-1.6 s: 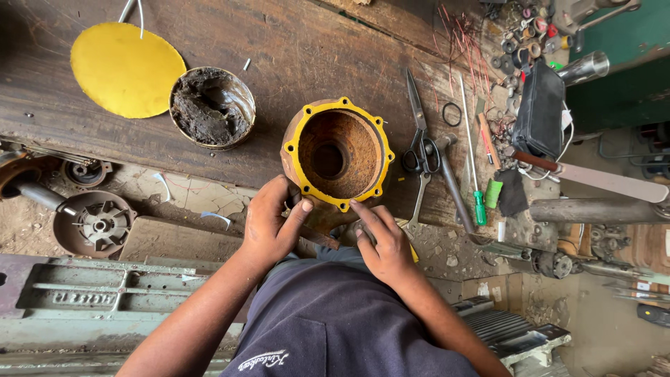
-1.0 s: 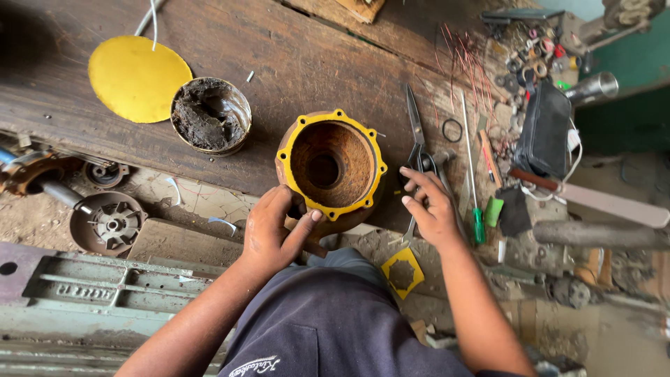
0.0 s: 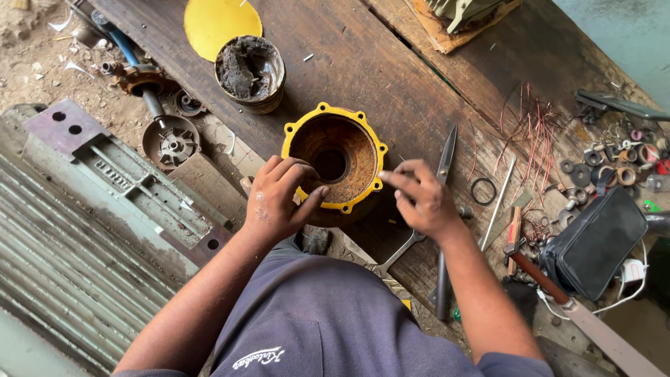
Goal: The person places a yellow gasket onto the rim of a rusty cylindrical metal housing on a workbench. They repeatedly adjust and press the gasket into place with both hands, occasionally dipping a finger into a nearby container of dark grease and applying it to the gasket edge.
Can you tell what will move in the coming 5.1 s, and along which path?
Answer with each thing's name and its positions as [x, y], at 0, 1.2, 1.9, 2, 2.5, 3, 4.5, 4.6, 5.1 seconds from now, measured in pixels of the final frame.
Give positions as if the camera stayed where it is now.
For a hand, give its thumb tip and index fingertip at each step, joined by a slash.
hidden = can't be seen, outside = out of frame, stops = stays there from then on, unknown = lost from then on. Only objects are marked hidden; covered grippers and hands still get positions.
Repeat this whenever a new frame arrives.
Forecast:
right hand: [400, 193]/[383, 174] [394, 202]/[377, 185] [397, 211]/[375, 193] [395, 211]/[374, 193] [394, 213]/[374, 193] [385, 213]/[367, 192] [375, 214]/[371, 186] [373, 215]/[369, 186] [355, 228]/[349, 196]

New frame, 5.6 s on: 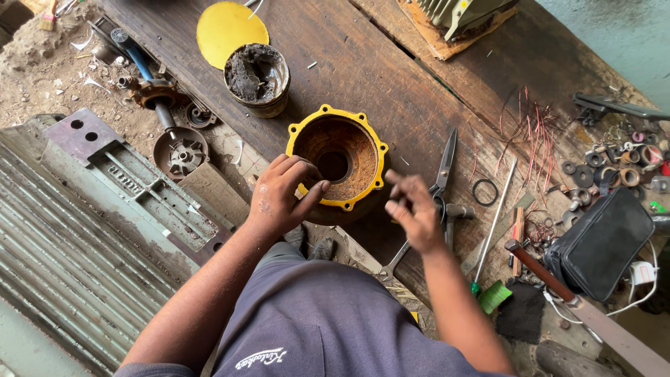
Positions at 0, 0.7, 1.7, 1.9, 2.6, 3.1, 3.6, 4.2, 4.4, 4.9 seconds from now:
left hand: [326, 185]/[314, 179] [325, 186]/[314, 179] [326, 186]/[313, 179] [326, 187]/[313, 179] [325, 184]/[312, 177] [326, 185]/[311, 177] [289, 191]/[249, 163] [296, 196]/[259, 166] stops
right hand: [391, 207]/[389, 187] [383, 202]/[378, 151] [387, 200]/[386, 162] [390, 194]/[386, 156] [386, 173]/[378, 138] [377, 178]/[384, 140] [394, 161]/[384, 127] [396, 155]/[372, 132] [413, 155]/[378, 143] [412, 139]/[375, 131]

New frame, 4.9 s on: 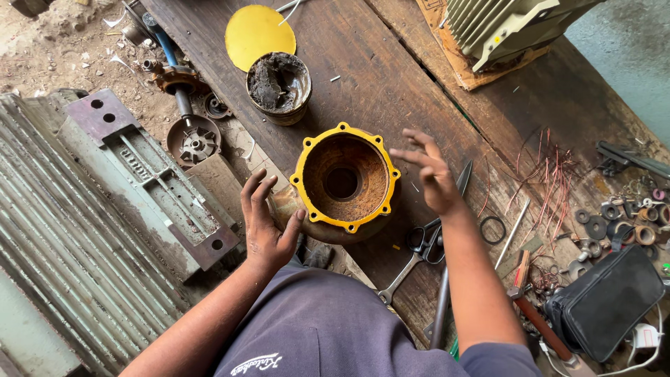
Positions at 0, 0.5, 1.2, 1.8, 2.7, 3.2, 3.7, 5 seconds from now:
left hand: [301, 210]/[272, 178] [300, 211]/[271, 180] [301, 210]/[272, 179] [301, 208]/[272, 176] [298, 208]/[271, 176] [297, 208]/[272, 176] [297, 207]/[271, 176] [357, 161]/[366, 147]
right hand: [427, 171]/[390, 155] [419, 185]/[395, 162] [393, 212]/[396, 170] [400, 217]/[396, 177] [387, 200]/[380, 160] [377, 205]/[375, 166] [378, 196]/[376, 162] [387, 186]/[378, 153]

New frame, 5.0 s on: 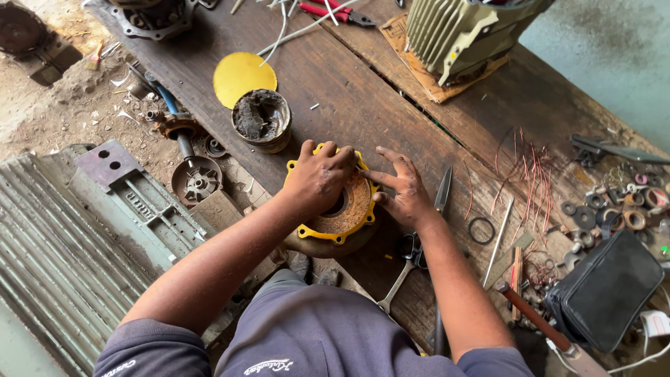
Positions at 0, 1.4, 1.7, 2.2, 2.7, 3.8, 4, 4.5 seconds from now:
yellow ring gasket: [331, 195] [338, 196] [341, 198] [342, 201] stops
left hand: [341, 179]/[349, 166] [340, 182]/[353, 167] [344, 183]/[344, 177] [348, 177]/[363, 169] [347, 176]/[361, 170] [341, 173]/[354, 166] [326, 178]/[338, 157] [260, 254]/[268, 214]
right hand: [369, 198]/[360, 169] [380, 234]/[385, 194] [369, 241]/[380, 204] [358, 256]/[377, 215] [343, 276]/[359, 231] [358, 264]/[386, 228] [365, 264]/[398, 230] [383, 269]/[404, 249]

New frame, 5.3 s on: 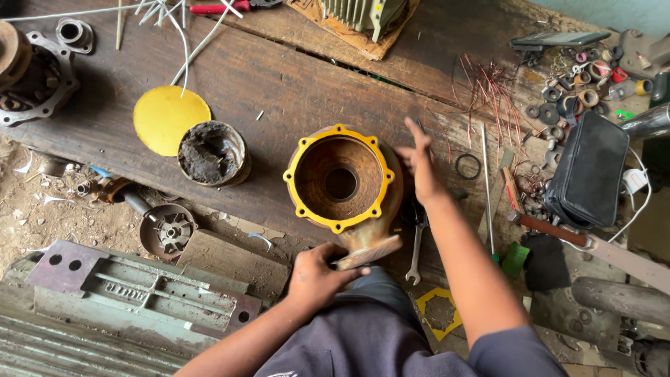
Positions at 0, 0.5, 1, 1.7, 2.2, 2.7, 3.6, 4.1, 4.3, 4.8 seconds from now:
yellow ring gasket: [338, 178] [342, 169] [337, 172] [335, 191] [338, 188] [335, 192] [331, 195] stops
rusty metal pump housing: [341, 185] [342, 175] [338, 179] [334, 188] [337, 186] [331, 189] stops
left hand: [364, 273]/[344, 257] [286, 210]/[292, 197] [255, 170]/[284, 157] [313, 255]/[328, 249] [282, 209]/[281, 182] [281, 226]/[279, 202] [252, 165]/[181, 142] stops
right hand: [430, 134]/[408, 113] [454, 163]/[453, 137] [453, 184]/[423, 170] [389, 51]/[340, 52] [437, 118]/[419, 95] [402, 101]/[401, 79] [266, 141]/[220, 129] [272, 170]/[241, 154] [267, 153]/[232, 125] [269, 175]/[238, 158]

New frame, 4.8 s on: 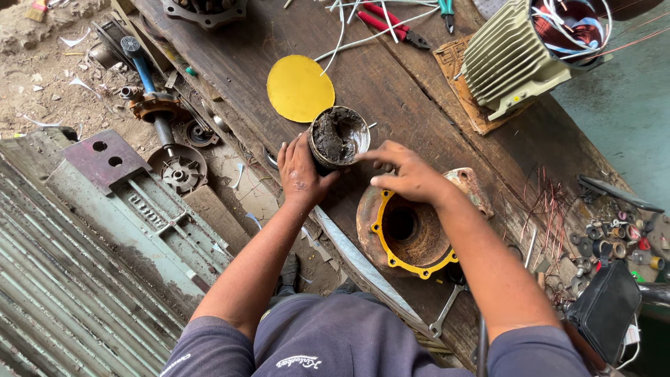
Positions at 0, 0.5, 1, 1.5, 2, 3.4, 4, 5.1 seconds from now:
left hand: [347, 166]/[310, 118] [346, 168]/[310, 115] [337, 244]/[328, 193] [357, 265]/[368, 181] [421, 287]/[425, 275] [419, 297]/[435, 270] [415, 298]/[437, 272] [390, 278]/[398, 255]
right hand: [371, 184]/[352, 156] [444, 193]/[422, 156] [469, 315]/[461, 267] [406, 309]/[437, 269] [426, 295]/[459, 268] [420, 288]/[457, 269] [431, 281]/[466, 248] [407, 300]/[433, 265]

